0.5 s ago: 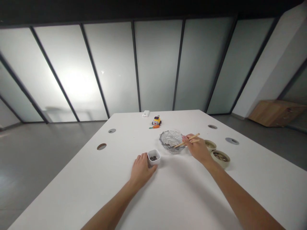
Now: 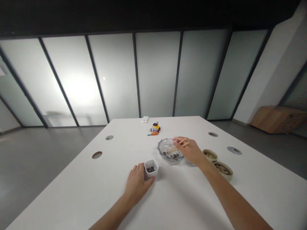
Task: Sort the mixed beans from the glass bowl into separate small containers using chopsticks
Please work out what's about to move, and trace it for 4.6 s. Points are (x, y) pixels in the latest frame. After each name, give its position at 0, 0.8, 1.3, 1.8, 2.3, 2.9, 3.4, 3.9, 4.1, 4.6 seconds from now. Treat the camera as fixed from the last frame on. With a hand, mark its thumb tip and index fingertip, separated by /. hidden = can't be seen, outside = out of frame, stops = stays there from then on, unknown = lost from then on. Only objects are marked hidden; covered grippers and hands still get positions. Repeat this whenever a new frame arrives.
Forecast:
right hand: (174, 142)/(172, 143) (174, 142)/(174, 147) (173, 143)/(172, 148) (175, 142)/(174, 148) (173, 143)/(173, 149) (174, 143)/(174, 149) (172, 144)/(172, 149) (175, 142)/(175, 147) (176, 141)/(176, 146) (179, 137)/(179, 143)

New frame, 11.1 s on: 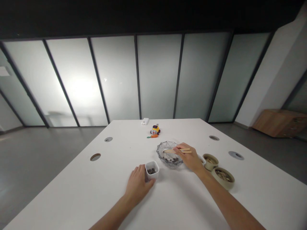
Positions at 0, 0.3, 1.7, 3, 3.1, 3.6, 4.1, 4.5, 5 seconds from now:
right hand: (174, 147)/(174, 152) (174, 147)/(175, 153) (172, 148)/(175, 155) (173, 148)/(173, 154) (173, 147)/(174, 154) (171, 150)/(172, 155) (171, 149)/(173, 155) (170, 152)/(172, 157) (170, 153)/(169, 157)

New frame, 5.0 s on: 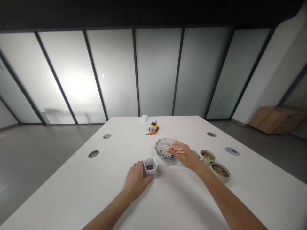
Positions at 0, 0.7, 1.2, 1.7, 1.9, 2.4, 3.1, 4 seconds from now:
pair of wooden chopsticks: (174, 151) (173, 150) (174, 149) (175, 148) (179, 144) (174, 149) (170, 155) (168, 157)
right hand: (168, 149)/(167, 153) (168, 148)/(168, 153) (169, 146)/(169, 152) (171, 145)/(170, 150) (175, 140)/(174, 146) (170, 143)/(170, 149) (163, 151)/(164, 158) (161, 154)/(162, 160)

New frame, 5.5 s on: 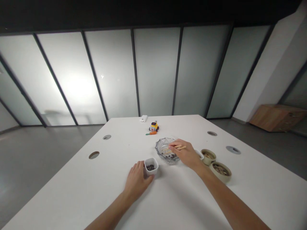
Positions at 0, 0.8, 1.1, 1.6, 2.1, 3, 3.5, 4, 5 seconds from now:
pair of wooden chopsticks: (176, 149) (175, 149) (175, 148) (173, 150) (181, 148) (183, 147) (184, 144) (183, 145) (182, 146)
right hand: (170, 146)/(169, 149) (168, 145)/(172, 151) (169, 144)/(172, 150) (167, 146)/(169, 151) (175, 142)/(178, 147) (177, 142)/(180, 146) (178, 140)/(180, 145) (178, 140)/(180, 144) (177, 141)/(179, 147)

